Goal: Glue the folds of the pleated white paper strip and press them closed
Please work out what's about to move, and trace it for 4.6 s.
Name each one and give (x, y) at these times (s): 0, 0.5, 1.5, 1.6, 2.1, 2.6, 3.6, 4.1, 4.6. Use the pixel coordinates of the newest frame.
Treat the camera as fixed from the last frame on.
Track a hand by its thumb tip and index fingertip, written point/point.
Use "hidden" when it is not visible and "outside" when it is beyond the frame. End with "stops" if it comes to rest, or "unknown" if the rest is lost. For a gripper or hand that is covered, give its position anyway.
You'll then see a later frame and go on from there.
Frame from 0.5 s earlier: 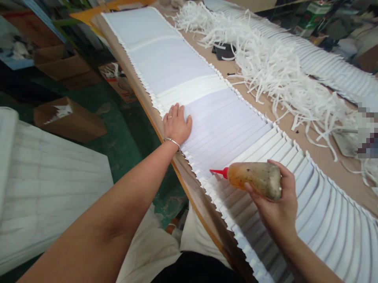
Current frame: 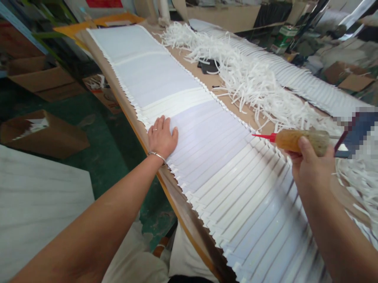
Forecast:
amber glue bottle with red nozzle: (299, 141) (283, 134) (249, 163) (242, 167) (255, 178) (285, 132) (254, 147) (227, 166) (240, 154)
right hand: (298, 140)/(316, 137) (282, 129)/(297, 131) (248, 164)/(261, 154) (241, 169)/(255, 158) (242, 189)/(266, 169) (286, 127)/(295, 128) (254, 143)/(265, 140) (225, 168)/(240, 156) unknown

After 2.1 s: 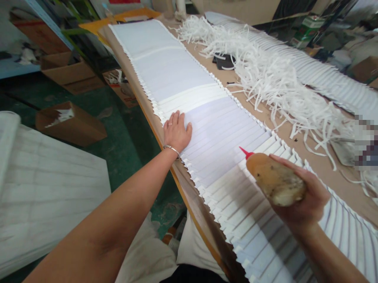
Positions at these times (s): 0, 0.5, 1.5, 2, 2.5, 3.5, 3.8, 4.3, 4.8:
amber glue bottle with red nozzle: (272, 178) (304, 134) (271, 147) (240, 164) (254, 153) (281, 132) (267, 141) (238, 157) (287, 142)
right hand: (257, 188)/(287, 169) (307, 128)/(317, 130) (272, 143)/(283, 140) (239, 166)/(255, 155) unknown

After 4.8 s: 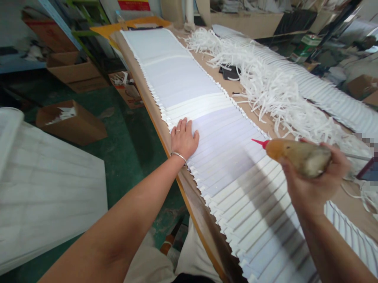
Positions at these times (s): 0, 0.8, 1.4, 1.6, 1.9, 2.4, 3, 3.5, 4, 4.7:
amber glue bottle with red nozzle: (295, 156) (288, 133) (265, 148) (256, 153) (238, 161) (295, 142) (284, 128) (272, 135) (274, 137) (278, 142)
right hand: (279, 161)/(313, 147) (290, 129)/(298, 132) (267, 145)/(277, 144) (254, 154)/(267, 148) (234, 164)/(251, 154) (279, 147)/(314, 136) (286, 124)/(297, 127) (273, 130)/(283, 130) unknown

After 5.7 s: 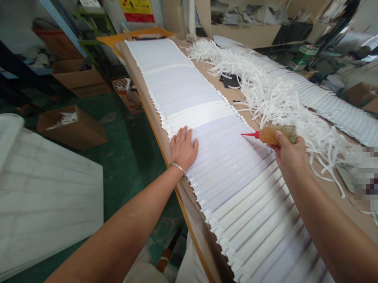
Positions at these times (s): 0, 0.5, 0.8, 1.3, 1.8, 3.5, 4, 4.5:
amber glue bottle with red nozzle: (276, 135) (258, 144) (243, 151) (227, 164) (290, 133) (243, 144) (219, 155) hidden
left hand: (195, 140)/(192, 130) (190, 136)/(191, 130) (187, 135)/(190, 130) (179, 124)/(178, 118) (178, 124)/(174, 116) stops
right hand: (276, 131)/(287, 133) (257, 141)/(269, 138) (242, 150)/(255, 144) (220, 170)/(239, 152) (292, 128)/(300, 127) (242, 141)/(253, 138) (215, 158)/(232, 146) unknown

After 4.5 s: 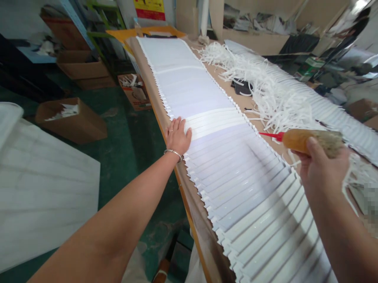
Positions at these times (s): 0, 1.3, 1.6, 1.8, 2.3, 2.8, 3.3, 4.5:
amber glue bottle with red nozzle: hidden (262, 150) (238, 155) (231, 157) (302, 138) (285, 133) (271, 138) hidden

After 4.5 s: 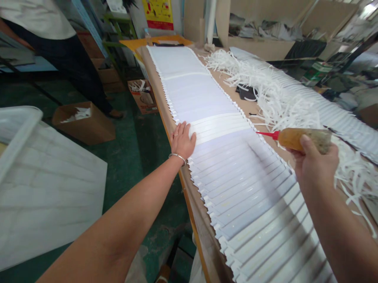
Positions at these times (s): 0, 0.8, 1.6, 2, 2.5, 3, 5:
amber glue bottle with red nozzle: hidden (283, 138) (238, 148) (235, 150) (286, 133) (282, 131) hidden
left hand: (194, 134)/(190, 125) (194, 134)/(190, 125) (194, 134)/(190, 125) (194, 134)/(190, 125) (194, 134)/(191, 125) (194, 134)/(190, 125) (225, 158)/(227, 145)

